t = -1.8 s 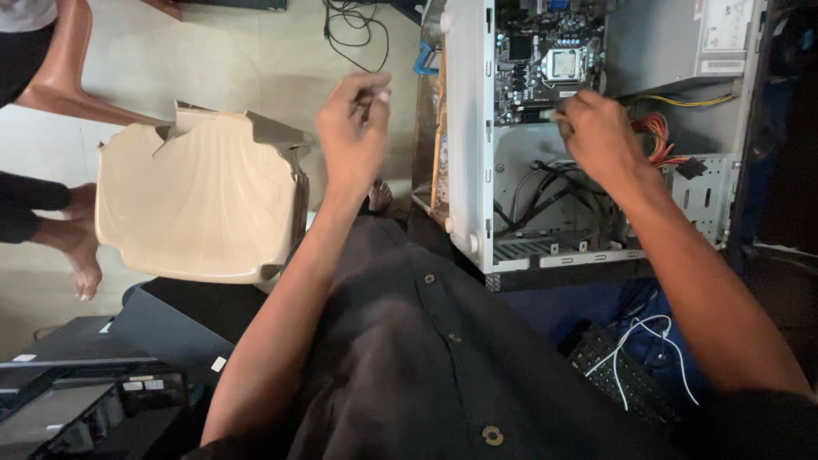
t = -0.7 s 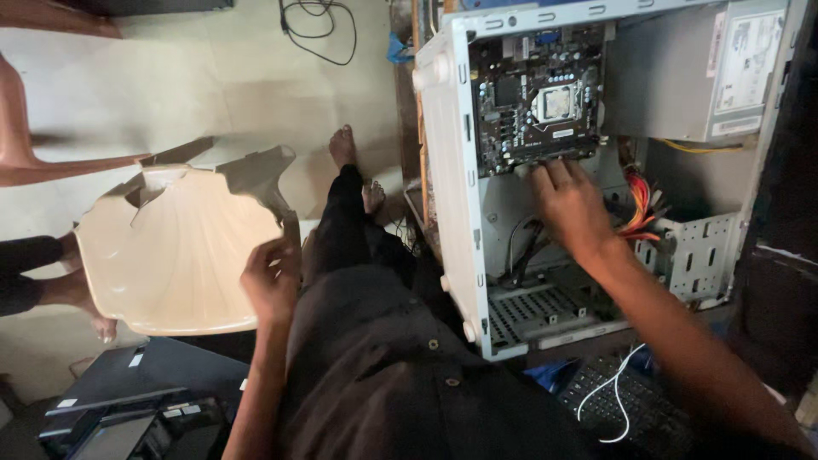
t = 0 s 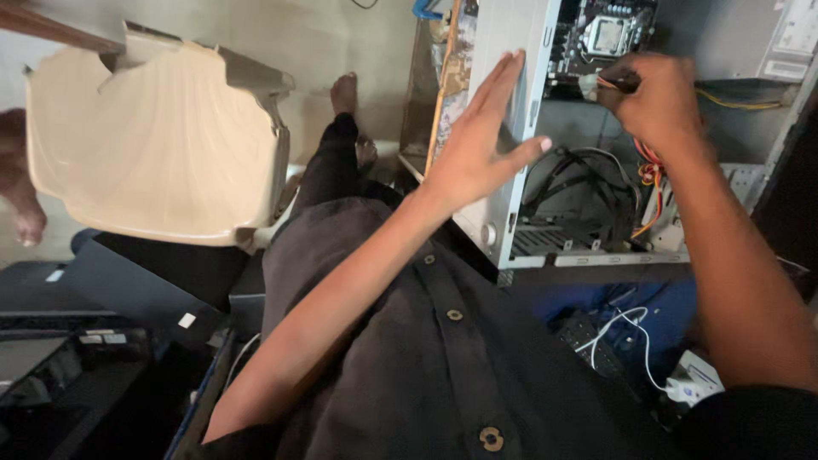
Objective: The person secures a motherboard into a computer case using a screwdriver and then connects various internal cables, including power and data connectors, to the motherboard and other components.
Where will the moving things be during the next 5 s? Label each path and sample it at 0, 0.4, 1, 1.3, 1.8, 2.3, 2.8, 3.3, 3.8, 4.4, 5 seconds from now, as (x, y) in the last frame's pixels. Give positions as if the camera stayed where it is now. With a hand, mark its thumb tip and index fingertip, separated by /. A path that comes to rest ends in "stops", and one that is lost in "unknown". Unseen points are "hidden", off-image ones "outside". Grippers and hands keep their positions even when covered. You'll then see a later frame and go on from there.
red, orange and yellow power cable bundle with wide white connector: (651, 160) (659, 163) (701, 123) (692, 113) (676, 109) (676, 105) (677, 106) (668, 112) (629, 152) (609, 147) (612, 143)
left hand: (547, 146)/(517, 52) (557, 128)/(532, 36) (556, 122)/(531, 32) (552, 115)/(522, 26) (546, 112)/(513, 27) (547, 112)/(517, 23) (545, 109)/(516, 19) (543, 119)/(514, 31) (529, 176)/(496, 93) (528, 193)/(494, 114) (521, 194)/(486, 118)
right hand: (600, 94)/(609, 82) (610, 91)/(617, 78) (609, 90)/(610, 79) (590, 90)/(596, 81) (583, 78)/(581, 66) (586, 82)/(577, 59) (582, 85)/(578, 52) (577, 86)/(579, 66) (555, 132)/(559, 121) (543, 139)/(550, 136) (545, 128)/(551, 126)

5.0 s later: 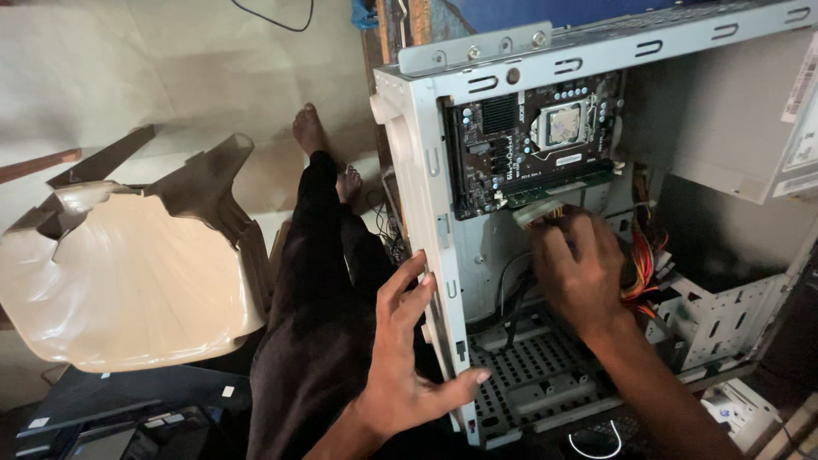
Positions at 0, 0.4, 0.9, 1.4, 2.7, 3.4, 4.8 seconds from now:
red, orange and yellow power cable bundle with wide white connector: (640, 266) (640, 268) (649, 270) (654, 273) (658, 308) (669, 301) (668, 442)
left hand: (485, 377)/(425, 279) (483, 383)/(423, 283) (484, 382)/(431, 281) (477, 370)/(419, 268) (474, 368)/(432, 274) (468, 379)/(420, 289) (561, 298)/(587, 291)
right hand: (541, 231)/(548, 234) (542, 232)/(550, 242) (549, 231)/(541, 220) (542, 222)/(541, 209) (553, 234)/(557, 233) (553, 237)/(549, 232) outside

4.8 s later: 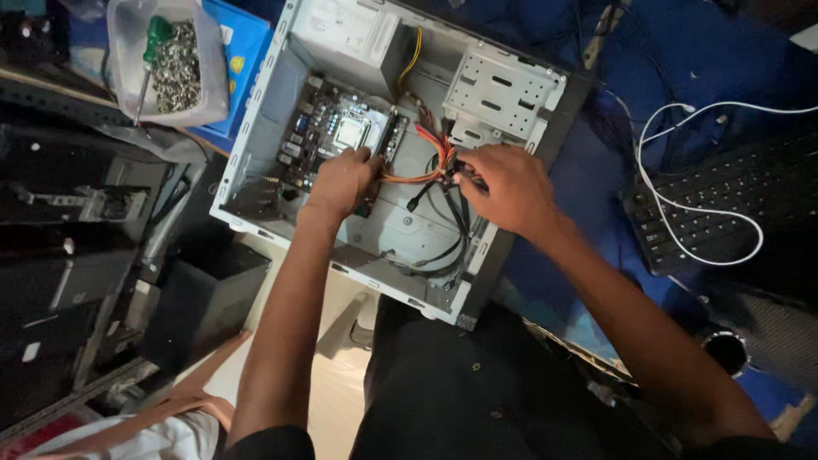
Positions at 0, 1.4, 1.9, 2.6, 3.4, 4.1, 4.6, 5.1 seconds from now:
red, orange and yellow power cable bundle with wide white connector: (437, 164) (435, 165) (340, 183) (277, 183) stops
yellow and black power cable with small white connector: (412, 61) (412, 61) (379, 53) (373, 109) (347, 107) (349, 102) (350, 104) (342, 102)
left hand: (366, 186)/(375, 166) (390, 172)/(391, 170) (293, 198)/(295, 176) (258, 150)/(256, 137) (330, 114)/(328, 106) (172, 191)/(173, 177) (104, 227)/(101, 216) (103, 230)/(100, 219)
right hand: (459, 179)/(460, 157) (452, 193)/(459, 169) (382, 48)/(414, 19) (366, 109)/(366, 92) (345, 124)/(343, 101) (346, 114)/(347, 99) (347, 111)/(349, 95) (339, 108)/(341, 95)

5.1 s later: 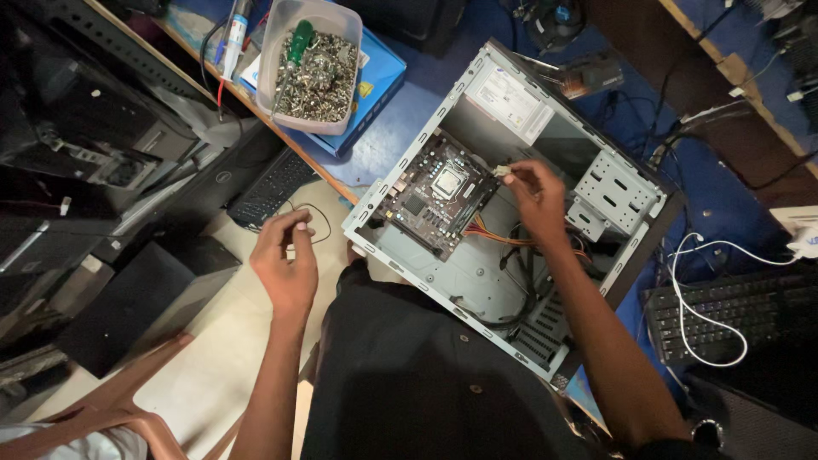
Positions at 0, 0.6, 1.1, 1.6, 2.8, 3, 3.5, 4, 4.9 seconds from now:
yellow and black power cable with small white connector: (510, 174) (444, 155) (444, 155) (459, 161) (496, 178) (497, 178) (497, 178) (495, 180) (523, 163)
left hand: (301, 224)/(306, 214) (363, 234)/(361, 214) (365, 230)/(364, 210) (361, 223)/(358, 203) (372, 225)/(369, 212) (359, 253)/(357, 242) (352, 275)/(353, 257) (374, 213)/(370, 201) (347, 201)/(346, 197)
right hand: (507, 177)/(511, 168) (446, 153)/(442, 142) (449, 159)/(444, 144) (460, 161)/(462, 152) (493, 188)/(498, 183) (497, 191)/(502, 185) (495, 194)/(501, 186) (495, 190)/(500, 180) (512, 170)/(514, 173)

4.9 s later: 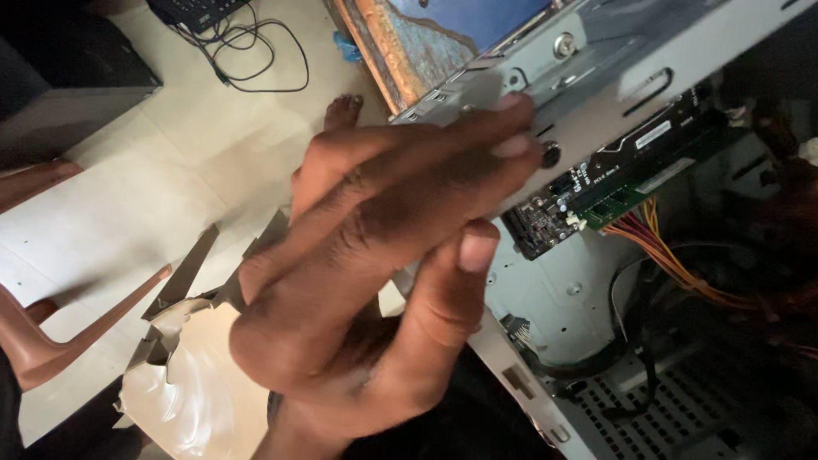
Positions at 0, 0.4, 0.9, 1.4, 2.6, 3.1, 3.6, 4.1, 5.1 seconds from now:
yellow and black power cable with small white connector: (809, 151) (788, 132) hidden hidden hidden hidden hidden hidden (739, 56)
left hand: (491, 228)/(483, 190) (467, 205)/(466, 170) (457, 186)/(464, 152) (459, 162)/(464, 128) (453, 191)/(459, 150) (458, 192)/(467, 146) (469, 235)/(485, 197) (502, 251)/(527, 210) (654, 75)/outside
right hand: (776, 159)/(755, 156) (773, 117)/(751, 122) (675, 27)/(665, 29) (651, 13)/(641, 9) (655, 7)/outside (635, 14)/outside outside (717, 36)/(739, 14) outside

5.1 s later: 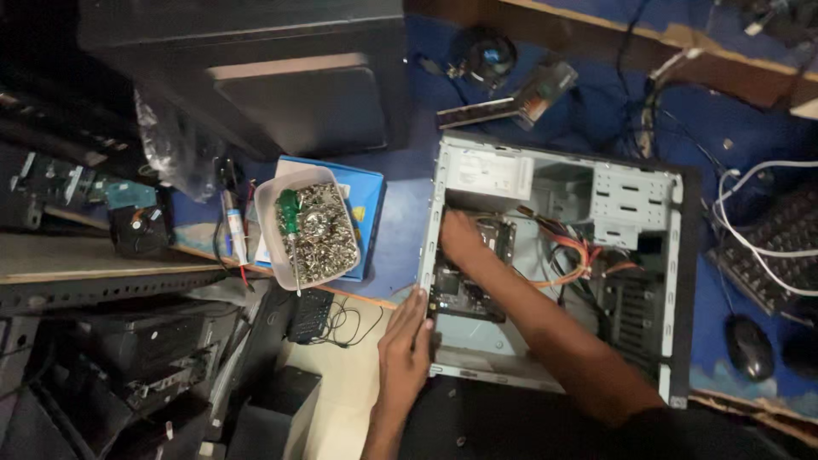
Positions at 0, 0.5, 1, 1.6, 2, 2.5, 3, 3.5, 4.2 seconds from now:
red, orange and yellow power cable bundle with wide white connector: (578, 262) (578, 262) (578, 262) (557, 279) (550, 279) (516, 264) (513, 264) (583, 286) (594, 275)
yellow and black power cable with small white connector: (501, 215) (484, 234) stops
bunch of black cables with pale ribbon wire: (582, 296) (582, 296) (583, 320) (571, 320) (558, 316) (548, 284) (578, 308) (612, 343) (557, 309)
left hand: (425, 321)/(421, 293) (425, 320)/(417, 293) (464, 333)/(467, 311) (557, 304)/(551, 293) (561, 296)/(542, 294) (522, 287)/(529, 286) (543, 267)/(532, 291) (594, 325)/(574, 295) (579, 338)/(574, 349)
right hand: (445, 228)/(442, 218) (491, 304)/(504, 315) (563, 308)/(560, 310) (570, 335)/(563, 309) (543, 334)/(588, 308) (531, 294)/(532, 293) (589, 328)/(584, 318) (658, 351)/(642, 345) (630, 300)/(601, 299)

